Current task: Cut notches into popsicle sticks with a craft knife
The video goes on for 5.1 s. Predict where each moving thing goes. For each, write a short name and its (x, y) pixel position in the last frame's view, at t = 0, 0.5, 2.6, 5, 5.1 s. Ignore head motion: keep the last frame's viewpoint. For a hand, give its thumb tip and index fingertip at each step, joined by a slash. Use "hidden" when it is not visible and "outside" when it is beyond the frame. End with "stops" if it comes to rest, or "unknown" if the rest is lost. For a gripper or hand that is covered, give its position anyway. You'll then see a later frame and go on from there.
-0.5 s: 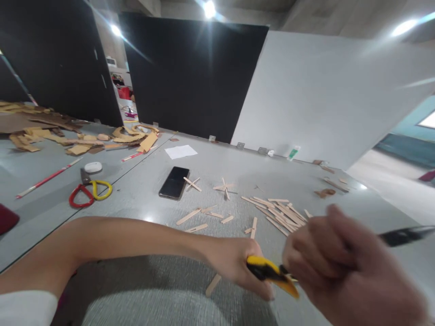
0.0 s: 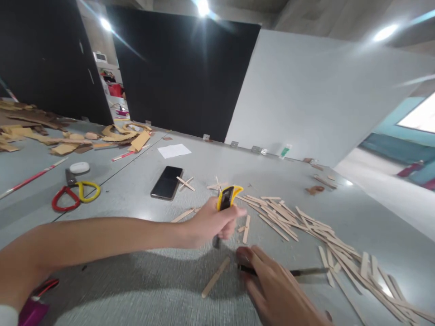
yellow utility knife: (225, 206) (205, 220) (201, 216) stops
black pen: (266, 272) (288, 238) stops
slim gold and black craft knife: (306, 272) (306, 272) (240, 246) hidden hidden
wooden popsicle stick: (216, 277) (216, 277) (216, 277) (217, 292) (217, 293)
left hand: (245, 210)/(224, 219) (209, 231)/(216, 228) unknown

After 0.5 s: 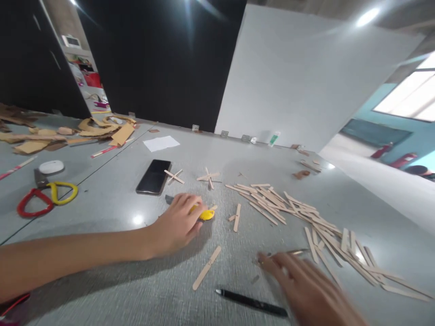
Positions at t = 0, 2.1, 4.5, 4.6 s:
slim gold and black craft knife: (285, 254) (229, 236) hidden hidden
wooden popsicle stick: (207, 268) (207, 268) (209, 281) (209, 282)

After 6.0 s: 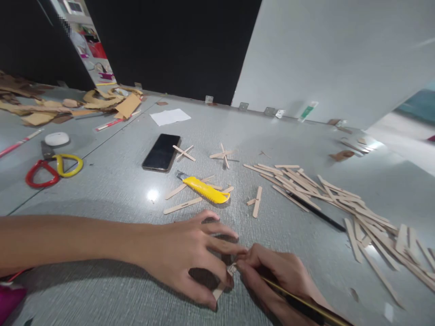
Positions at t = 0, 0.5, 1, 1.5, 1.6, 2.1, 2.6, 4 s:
slim gold and black craft knife: (298, 302) (296, 305) (299, 302) (293, 275) (293, 274) (290, 267) (300, 298) (299, 288)
left hand: (219, 307)/(222, 290) (212, 300)/(233, 292) (210, 292)/(234, 292) stops
right hand: (235, 259)/(250, 286) (237, 262)/(252, 287) (237, 259)/(257, 287) (235, 249)/(250, 286) (234, 249)/(247, 284) (235, 239)/(245, 280) (236, 251)/(251, 295) (233, 252)/(249, 287)

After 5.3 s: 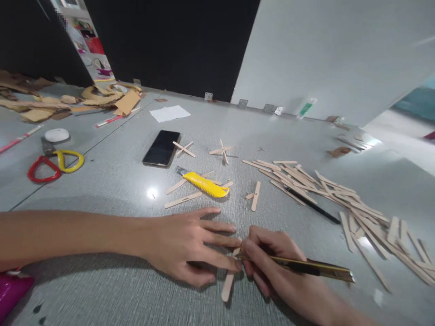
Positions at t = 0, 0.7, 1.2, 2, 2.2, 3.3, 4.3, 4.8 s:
slim gold and black craft knife: (296, 264) (299, 268) (290, 294) (297, 289) (297, 288) (291, 291) (295, 280) (290, 267)
wooden popsicle stick: (232, 270) (220, 270) (229, 259) (232, 259) (231, 260) (229, 258) (229, 258) (233, 252)
left hand: (216, 278)/(236, 272) (225, 258)/(225, 256) (225, 255)/(226, 256) (225, 263)/(217, 257) (223, 256)/(222, 260) (226, 253)/(226, 260) (222, 249)/(220, 259) (227, 223)/(230, 223)
right hand: (238, 239)/(254, 273) (239, 232)/(246, 260) (230, 259)/(242, 280) (235, 245)/(245, 279) (235, 245)/(245, 278) (231, 253)/(254, 278) (233, 253)/(249, 280) (233, 237)/(249, 269)

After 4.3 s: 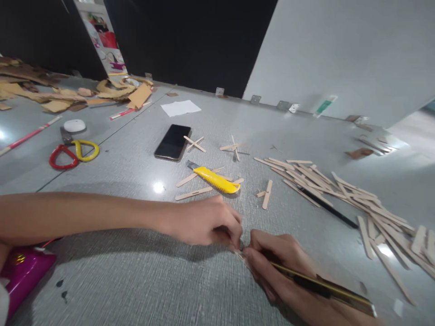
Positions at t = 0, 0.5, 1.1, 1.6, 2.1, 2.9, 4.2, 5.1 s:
slim gold and black craft knife: (309, 282) (304, 267) (294, 274) (292, 277) (289, 286) (298, 262) (303, 268) (308, 271)
wooden popsicle stick: (239, 254) (243, 248) (238, 244) (237, 244) (241, 244) (247, 244) stops
left hand: (232, 244)/(229, 254) (238, 219)/(240, 220) (260, 279)/(231, 230) (263, 283)/(235, 239) (246, 266)/(230, 242) (255, 303)/(253, 266) (245, 274)/(255, 248) (241, 277)/(256, 252)
right hand: (243, 250)/(259, 277) (244, 234)/(259, 266) (239, 234)/(249, 264) (239, 237)/(249, 267) (234, 247)/(247, 268) (247, 228)/(263, 258) (248, 228)/(266, 253) (252, 227)/(266, 258)

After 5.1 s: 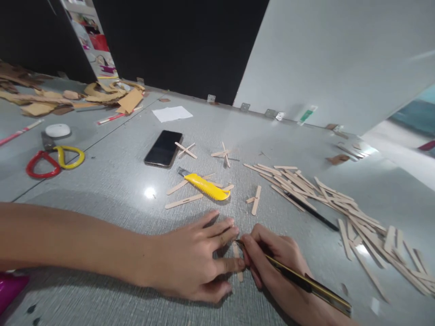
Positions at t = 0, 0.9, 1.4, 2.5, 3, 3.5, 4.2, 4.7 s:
slim gold and black craft knife: (294, 276) (289, 275) (292, 264) (261, 223) (250, 228) (248, 241) (254, 267) (251, 266)
left hand: (231, 286)/(245, 259) (228, 285)/(245, 257) (227, 280)/(245, 256) (224, 277)/(244, 270) (222, 278)/(242, 269) stops
right hand: (241, 234)/(255, 265) (239, 235)/(255, 261) (238, 229)/(253, 258) (245, 218)/(255, 246) (248, 226)/(251, 226) (252, 237)/(254, 250) (251, 256)/(235, 257) (248, 256)/(237, 264)

